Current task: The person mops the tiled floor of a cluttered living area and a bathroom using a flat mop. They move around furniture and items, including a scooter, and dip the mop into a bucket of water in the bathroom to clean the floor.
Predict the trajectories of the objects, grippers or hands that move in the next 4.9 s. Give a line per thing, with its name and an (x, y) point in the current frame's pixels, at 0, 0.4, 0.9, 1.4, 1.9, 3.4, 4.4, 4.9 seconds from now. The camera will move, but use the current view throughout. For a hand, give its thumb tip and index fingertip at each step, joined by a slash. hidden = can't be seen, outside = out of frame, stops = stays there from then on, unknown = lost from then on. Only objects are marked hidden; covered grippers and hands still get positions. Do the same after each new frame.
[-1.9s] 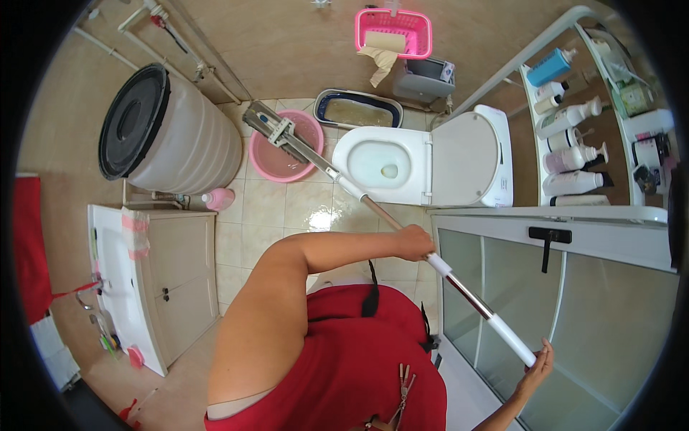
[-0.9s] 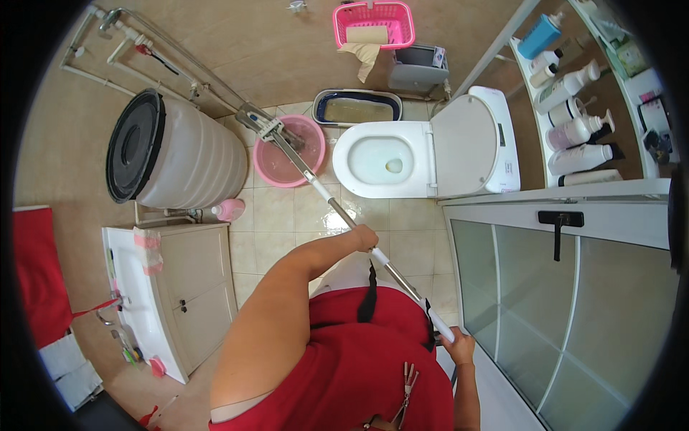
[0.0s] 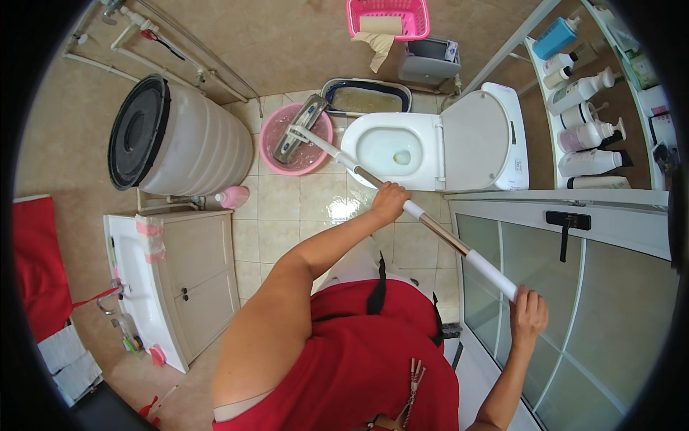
flat mop with white and silver handle: (369, 178) (355, 178) (366, 185) (368, 180) (357, 189) (356, 146) stops
left hand: (401, 202)/(405, 202) (381, 204)/(384, 204) (394, 217)/(395, 217) (390, 211)/(391, 212) (369, 223)/(370, 219) (384, 205)/(384, 205) (390, 194)/(392, 192) (381, 191)/(385, 188)
right hand: (520, 295)/(527, 288) (460, 305)/(470, 286) (487, 319)/(502, 298) (484, 313)/(501, 293) (443, 315)/(455, 303) (433, 321)/(440, 323) (436, 311)/(450, 315) (435, 309)/(449, 314)

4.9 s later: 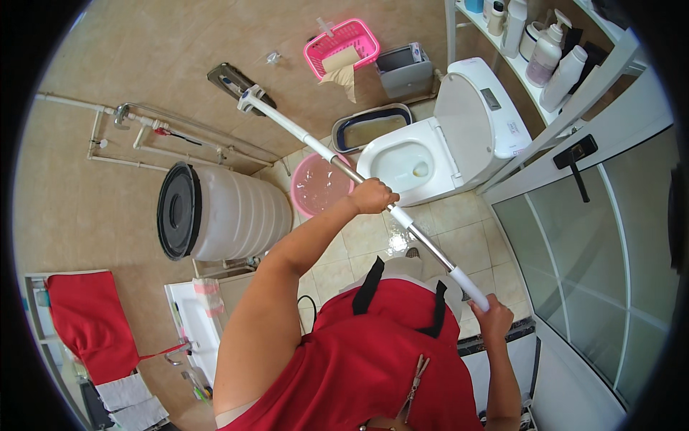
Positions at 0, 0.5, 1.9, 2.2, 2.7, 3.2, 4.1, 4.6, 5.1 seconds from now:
flat mop with white and silver handle: (347, 169) (328, 162) (370, 311) (423, 361) (477, 428) (474, 417) outside outside outside
left hand: (386, 204)/(388, 201) (364, 185)/(365, 184) (393, 251)/(389, 243) (423, 290)/(419, 288) (453, 379)/(448, 380) (461, 376)/(455, 379) (452, 404)/(449, 406) (466, 426)/(463, 428) outside
right hand: (470, 304)/(487, 305) (461, 272)/(480, 272) (370, 68)/(359, 42) (389, 246)/(341, 267) outside (469, 413)/(453, 427) outside outside outside

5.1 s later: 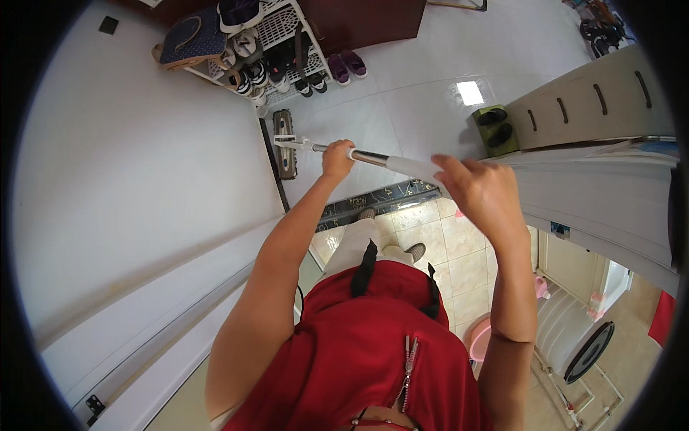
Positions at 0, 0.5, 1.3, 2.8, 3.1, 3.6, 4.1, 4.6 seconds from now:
flat mop with white and silver handle: (321, 149) (405, 179) (459, 74) (498, 3) outside (539, 16) (565, 27) (567, 16)
left hand: (354, 155)/(354, 149) (442, 229)/(442, 222) (449, 119)/(456, 113) (490, 39)/(498, 39) (495, 18)/(502, 16) (531, 48)/(533, 50) (561, 55)/(564, 61) (557, 34)/(563, 38)
right hand: (447, 179)/(445, 164) (534, 325)/(548, 305) (488, 168)/(498, 152) (504, 26)/(512, 26) (511, 9)/(516, 10) (572, 39)/(578, 42) (599, 24)/(606, 33) (575, 14)/(581, 19)

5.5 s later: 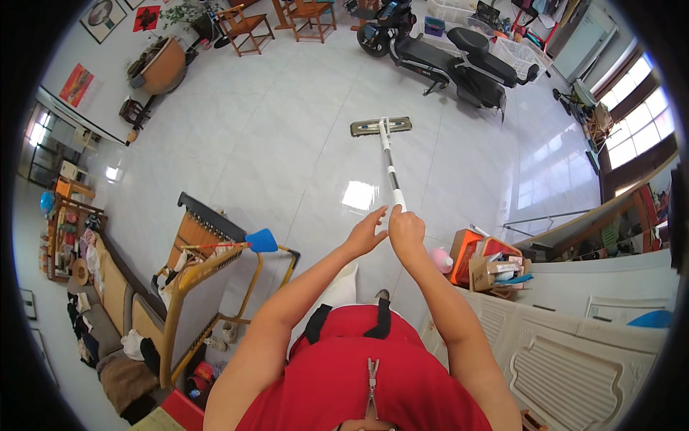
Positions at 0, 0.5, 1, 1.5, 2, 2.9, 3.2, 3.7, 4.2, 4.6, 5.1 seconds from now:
flat mop with white and silver handle: (391, 169) (384, 118) (396, 79) (410, 67) (429, 103) (288, 71) (279, 68) (362, 48) (380, 33) (330, 21) (290, 8)
left hand: (387, 235)/(386, 209) (386, 168)/(399, 157) (398, 118)/(402, 103) (412, 102)/(414, 86) (452, 141)/(456, 137) (313, 96)/(311, 87) (302, 94)/(299, 84) (402, 69)/(402, 69) (420, 48)/(422, 49) (356, 38)/(359, 38) (306, 20)/(304, 14)
right hand: (396, 220)/(400, 216) (388, 170)/(389, 165) (404, 112)/(405, 111) (421, 101)/(425, 96) (526, 135)/(525, 125) (328, 78)/(328, 73) (316, 76)/(316, 70) (433, 27)/(437, 26) (453, 9)/(457, 13) (371, 9)/(375, 5) (310, 14)/(311, 11)

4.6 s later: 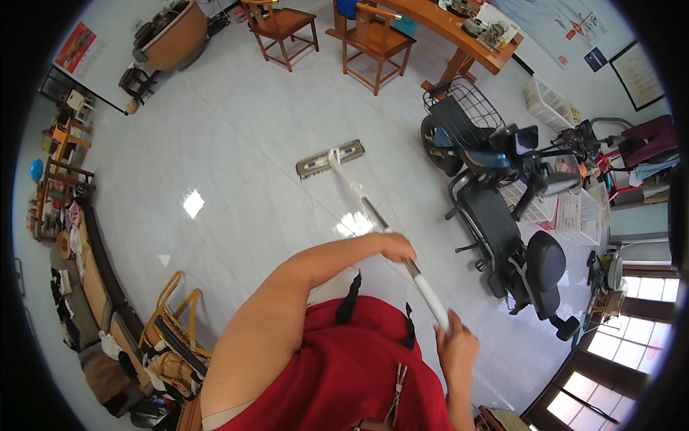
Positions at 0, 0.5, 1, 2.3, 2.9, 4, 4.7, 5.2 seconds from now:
flat mop with white and silver handle: (375, 212) (318, 105) (317, 58) (199, 102) (199, 86) (188, 48) (174, 54) (188, 32)
left hand: (400, 262)/(405, 261) (340, 149)/(341, 128) (327, 103)/(327, 81) (232, 115)/(228, 109) (241, 83)/(243, 78) (211, 57)/(214, 54) (191, 67)/(192, 64) (202, 36)/(206, 34)
right hand: (437, 329)/(453, 312) (348, 152)/(353, 140) (343, 96)/(347, 86) (241, 71)/(243, 67) (242, 45)/(242, 41) (200, 37)/(207, 31) (182, 51)/(184, 46) (183, 11)/(191, 2)

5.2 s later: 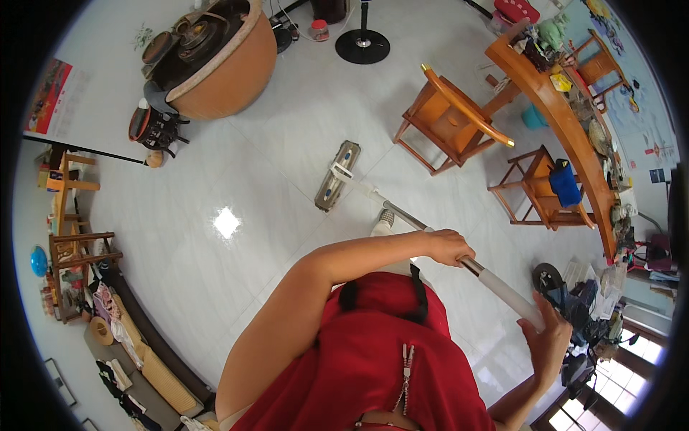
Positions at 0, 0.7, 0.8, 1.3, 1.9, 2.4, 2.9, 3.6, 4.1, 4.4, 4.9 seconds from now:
flat mop with white and silver handle: (407, 217) (308, 114) (293, 109) (293, 91) (366, 80) (308, 49) (308, 64) (271, 111) (183, 136) (162, 142) (140, 140)
left hand: (459, 266)/(467, 261) (348, 142)/(351, 136) (326, 137)/(330, 131) (333, 127)/(334, 127) (415, 134)/(421, 134) (339, 82)/(348, 77) (333, 101)/(338, 98) (334, 136)/(337, 129) (230, 138)/(230, 129) (203, 136)/(203, 132) (177, 113)/(176, 111)
right hand: (523, 326)/(540, 293) (396, 139)/(400, 123) (367, 137)/(371, 122) (374, 110)/(372, 97) (473, 119)/(490, 102) (360, 76)/(371, 66) (361, 106)/(364, 92) (370, 106)/(364, 88) (230, 120)/(224, 106) (197, 119)/(189, 110) (157, 81)/(150, 82)

